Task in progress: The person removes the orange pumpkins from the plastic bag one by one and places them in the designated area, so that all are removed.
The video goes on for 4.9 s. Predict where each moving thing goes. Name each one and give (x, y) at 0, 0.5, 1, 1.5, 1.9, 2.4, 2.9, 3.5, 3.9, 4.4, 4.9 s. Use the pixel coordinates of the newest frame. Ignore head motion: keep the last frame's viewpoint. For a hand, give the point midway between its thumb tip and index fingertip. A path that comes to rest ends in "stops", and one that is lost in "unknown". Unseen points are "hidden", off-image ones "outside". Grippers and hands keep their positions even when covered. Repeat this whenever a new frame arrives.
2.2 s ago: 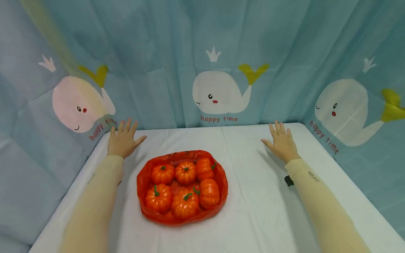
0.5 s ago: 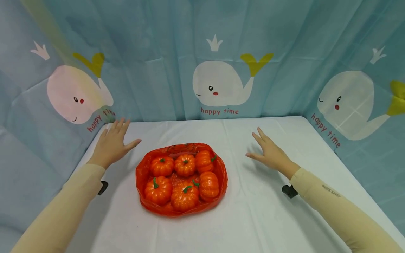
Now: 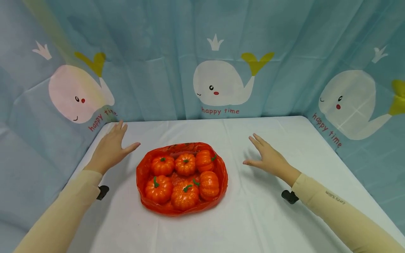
small orange pumpkin: (209, 185) (209, 185) (209, 185) (209, 185) (209, 185) (209, 185) (209, 185) (209, 185) (209, 185) (214, 175) (224, 168)
left hand: (127, 134) (133, 140) (140, 148) (144, 153) stops
right hand: (244, 150) (239, 156) (229, 164) (219, 173) (213, 177) (208, 181) (203, 185) (203, 186) (204, 185) (211, 175) (224, 166)

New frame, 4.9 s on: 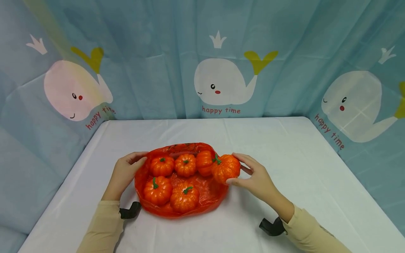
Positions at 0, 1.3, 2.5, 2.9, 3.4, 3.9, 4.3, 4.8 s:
small orange pumpkin: (226, 169) (245, 156) stops
right hand: (225, 168) (246, 152) (249, 158) (249, 159) (251, 157) (238, 161) (220, 170) (202, 180)

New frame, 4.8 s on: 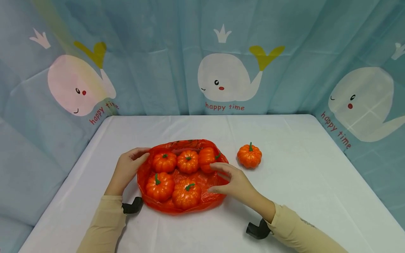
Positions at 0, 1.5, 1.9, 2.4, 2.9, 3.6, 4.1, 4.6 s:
small orange pumpkin: (187, 193) (187, 193) (187, 194) (189, 191) (204, 184) (227, 174) (244, 166) (258, 162)
right hand: (204, 178) (185, 191) (185, 192) (188, 189) (203, 183) (229, 173) (246, 165) (261, 163)

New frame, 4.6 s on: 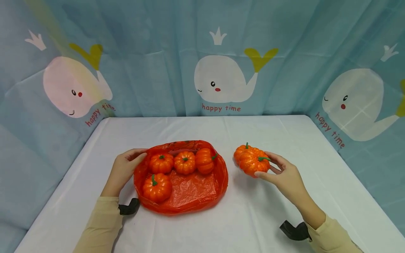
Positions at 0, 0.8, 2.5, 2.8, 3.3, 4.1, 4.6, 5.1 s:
small orange pumpkin: (254, 162) (275, 154) stops
right hand: (257, 162) (278, 153) (279, 151) (278, 146) (237, 153) (189, 173) (174, 179) (161, 186)

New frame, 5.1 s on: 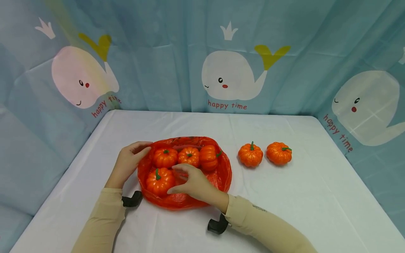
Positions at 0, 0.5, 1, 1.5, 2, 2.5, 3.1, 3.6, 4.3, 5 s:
small orange pumpkin: (161, 182) (161, 182) (161, 182) (160, 182) (171, 179) (202, 169) (234, 165) (266, 156) (297, 150) (306, 147)
right hand: (165, 181) (161, 181) (160, 181) (159, 181) (170, 178) (203, 168) (238, 164) (272, 156) (303, 150) (314, 147)

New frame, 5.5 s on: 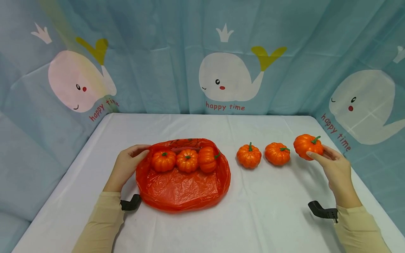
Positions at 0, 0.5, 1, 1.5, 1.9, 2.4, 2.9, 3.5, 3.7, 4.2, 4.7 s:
right hand: (314, 148) (313, 149) (312, 151) (310, 153) (312, 152) (302, 143) (265, 146) (223, 162) (216, 164) (209, 158) (216, 152)

